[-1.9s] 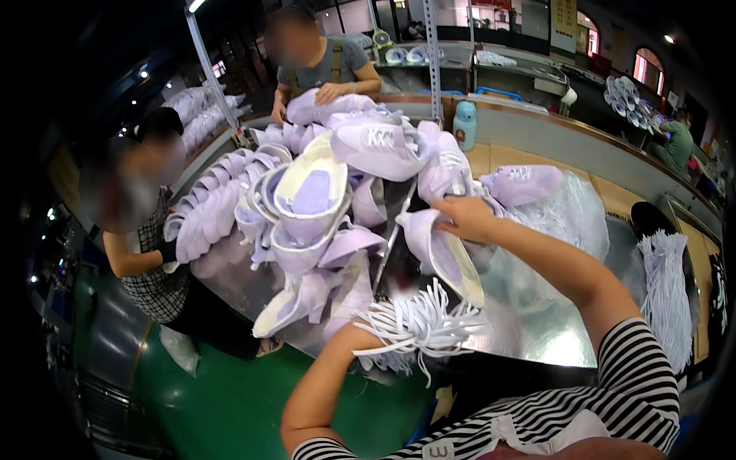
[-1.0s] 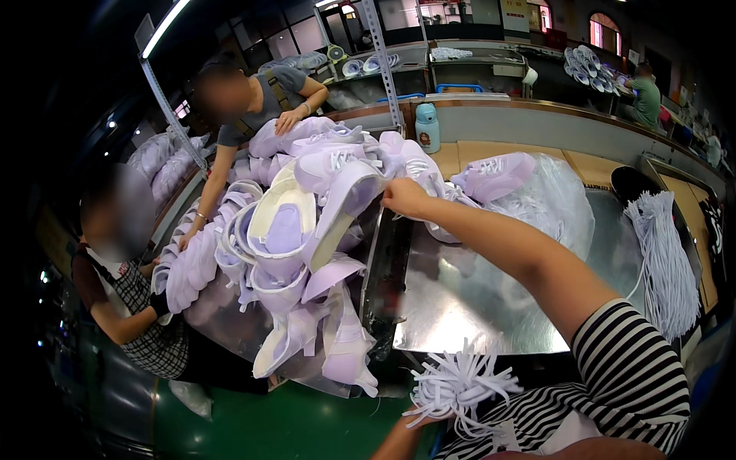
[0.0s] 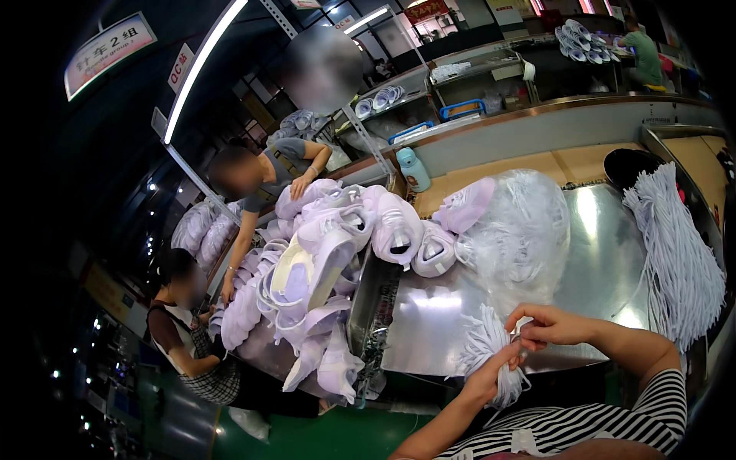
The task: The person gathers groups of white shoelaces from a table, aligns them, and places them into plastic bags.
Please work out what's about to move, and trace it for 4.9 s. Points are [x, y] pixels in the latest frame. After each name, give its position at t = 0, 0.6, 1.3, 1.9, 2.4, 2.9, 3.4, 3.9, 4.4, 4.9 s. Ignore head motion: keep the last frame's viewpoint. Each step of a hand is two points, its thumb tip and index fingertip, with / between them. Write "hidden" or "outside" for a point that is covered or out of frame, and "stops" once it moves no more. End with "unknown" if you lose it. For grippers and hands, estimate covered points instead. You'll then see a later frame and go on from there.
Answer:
bundle of white shoelaces: [495, 354] [507, 361] [494, 428] [502, 410] [508, 382] [524, 367] [526, 382] [525, 371] [522, 368] [500, 342]
left hand: [513, 344]/[516, 349] [519, 349]/[519, 356] [527, 412]/[519, 416] [518, 415]/[517, 414] [514, 397]/[519, 397] [522, 366]/[526, 343] [530, 363]/[538, 359] [534, 359]/[527, 321] [526, 366]/[527, 337] [501, 342]/[502, 323]
right hand: [524, 336]/[511, 331] [546, 378]/[522, 377] [520, 413]/[481, 394] [519, 403]/[498, 386] [534, 373]/[523, 359] [550, 356]/[542, 336] [546, 366]/[536, 356] [541, 347]/[534, 338] [533, 371]/[521, 347] [530, 367]/[517, 366]

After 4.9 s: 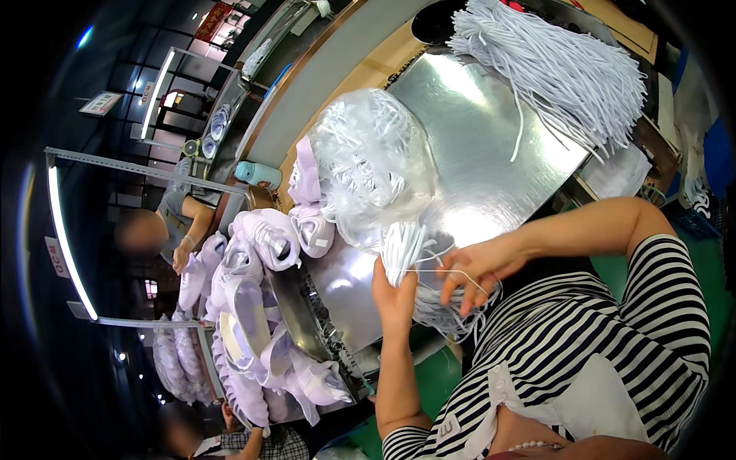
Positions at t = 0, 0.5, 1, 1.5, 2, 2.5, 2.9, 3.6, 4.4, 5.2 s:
bundle of white shoelaces: [412, 270] [407, 270] [423, 295] [437, 297] [454, 290] [455, 279] [424, 287] [403, 283] [401, 277] [411, 292]
left hand: [412, 270]/[400, 252] [402, 276]/[383, 257] [431, 304]/[432, 279] [433, 303]/[445, 284] [461, 295]/[472, 283] [462, 307]/[462, 280] [420, 291]/[424, 281] [391, 286]/[394, 281] [384, 257]/[370, 264] [399, 263]/[386, 267]
right hand: [445, 281]/[443, 281] [446, 284]/[416, 244] [432, 300]/[410, 273] [454, 303]/[432, 286] [478, 277]/[464, 271] [474, 277]/[459, 272] [444, 286]/[435, 270] [436, 292]/[431, 306] [452, 270]/[429, 256] [431, 272]/[427, 262]

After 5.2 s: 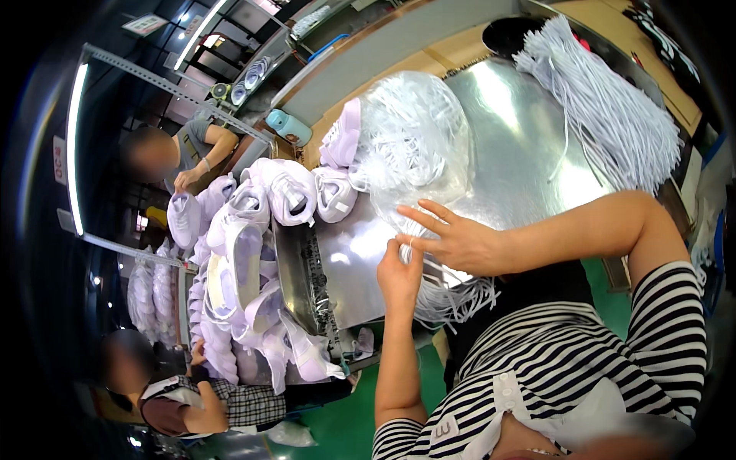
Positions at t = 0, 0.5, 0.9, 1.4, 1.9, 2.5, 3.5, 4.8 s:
bundle of white shoelaces: [428, 276] [431, 275] [456, 292] [449, 292] [492, 299] [492, 303] [446, 278] [654, 138]
left hand: [423, 244]/[408, 245] [410, 275]/[418, 254] [430, 282]/[454, 268] [421, 282]/[445, 271] [471, 307]/[481, 295] [476, 302]/[486, 291] [436, 272]/[428, 262] [456, 264]/[462, 257]
right hand: [454, 261]/[452, 251] [467, 272]/[452, 264] [472, 259]/[443, 268] [470, 278]/[453, 266] [467, 293]/[435, 281] [448, 275]/[437, 289] [465, 241]/[455, 224] unknown

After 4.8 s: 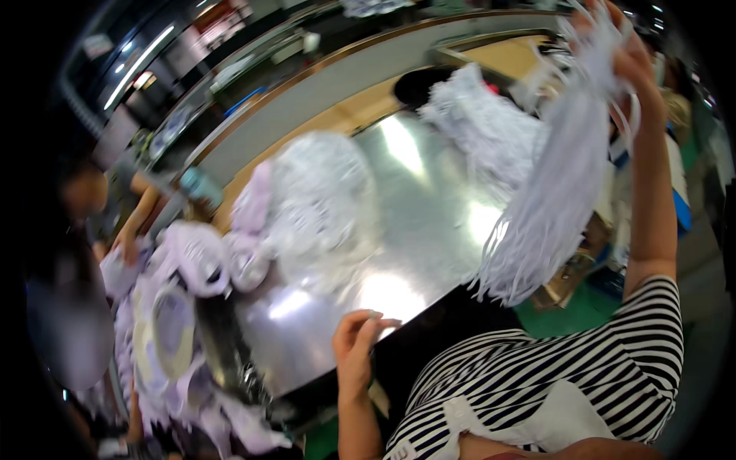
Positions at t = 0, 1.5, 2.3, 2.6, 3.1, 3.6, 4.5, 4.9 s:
bundle of white shoelaces: [558, 167] [485, 123] stops
clear plastic bag: [322, 209] [330, 255] [335, 243] [314, 216] [284, 214] [314, 259] [300, 283] [300, 296]
loose tangled heap of white shoelaces: [320, 205] [320, 205] [322, 242] [323, 203] [388, 161] [383, 153] [371, 148] [386, 143]
left hand: [373, 323]/[378, 315] [275, 351]/[269, 338] [306, 288]/[300, 276] [265, 253]/[260, 239] [153, 210]/[145, 196] [244, 332]/[230, 321] [330, 287]/[332, 281] [318, 323]/[316, 316]
right hand: [618, 54]/[588, 8] [349, 158]/[340, 139] [350, 268]/[306, 249] [326, 219]/[310, 197] [413, 139]/[396, 144] [401, 114]/[391, 119] [359, 214]/[343, 215] [355, 184]/[340, 182]

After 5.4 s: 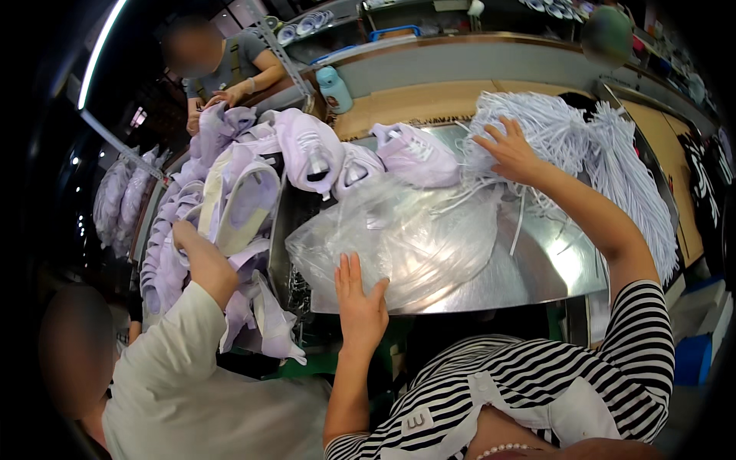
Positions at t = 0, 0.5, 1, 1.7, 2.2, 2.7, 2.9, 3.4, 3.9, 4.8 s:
bundle of white shoelaces: [627, 178] [627, 178] [610, 183] [662, 199] [667, 169] [584, 118] [471, 98] [424, 208] [388, 212] [383, 183]
clear plastic bag: [397, 244] [406, 246] [406, 244] [418, 237] [411, 237] [397, 241] [401, 239] [316, 243] [304, 210] [362, 217]
left hand: [377, 295]/[384, 284] [377, 295]/[386, 283] [378, 291]/[387, 276] [383, 286]/[392, 273] [372, 259]/[351, 237] [334, 241]/[315, 225] [322, 227]/[304, 213] [359, 217]/[348, 198] [272, 270]/[250, 251] [345, 340]/[340, 340]
right hand: [492, 161]/[478, 142] [513, 206]/[516, 175] [601, 160]/[632, 142] [674, 169]/[671, 161] [717, 151]/[701, 121] outside [447, 100]/[429, 90] [371, 257]/[350, 236] [357, 208]/[341, 196] [342, 137]/[366, 127]

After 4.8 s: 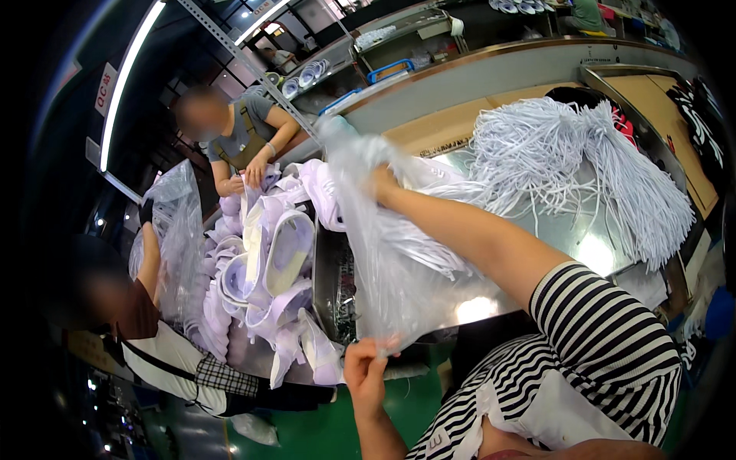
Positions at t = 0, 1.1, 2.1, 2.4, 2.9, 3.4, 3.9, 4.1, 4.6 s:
bundle of white shoelaces: [403, 219] [467, 251] [467, 251] [467, 251] [467, 251] [467, 251] hidden hidden hidden
clear plastic bag: [385, 247] [441, 241] [428, 246] [439, 244] [440, 241] [429, 245] [409, 202] [397, 204] [411, 214]
bundle of white shoelaces: [635, 184] [615, 167] [637, 167] [676, 158] [626, 155] [641, 179] [437, 261] [430, 261] [451, 252]
left hand: [387, 357]/[382, 357] [467, 334]/[468, 326] [447, 340]/[446, 333] [438, 322]/[433, 311] [420, 302]/[410, 293] [397, 195]/[385, 164] [406, 231]/[411, 211] [381, 262]/[375, 240] [404, 294]/[401, 283]
right hand: [357, 183]/[376, 171] [607, 120]/[619, 116] [625, 122]/[639, 115] [681, 110]/[685, 100] [622, 121]/[624, 108] [627, 139]/[608, 145] [390, 204]/[386, 204] [392, 211]/[386, 201] [565, 166]/[562, 160]

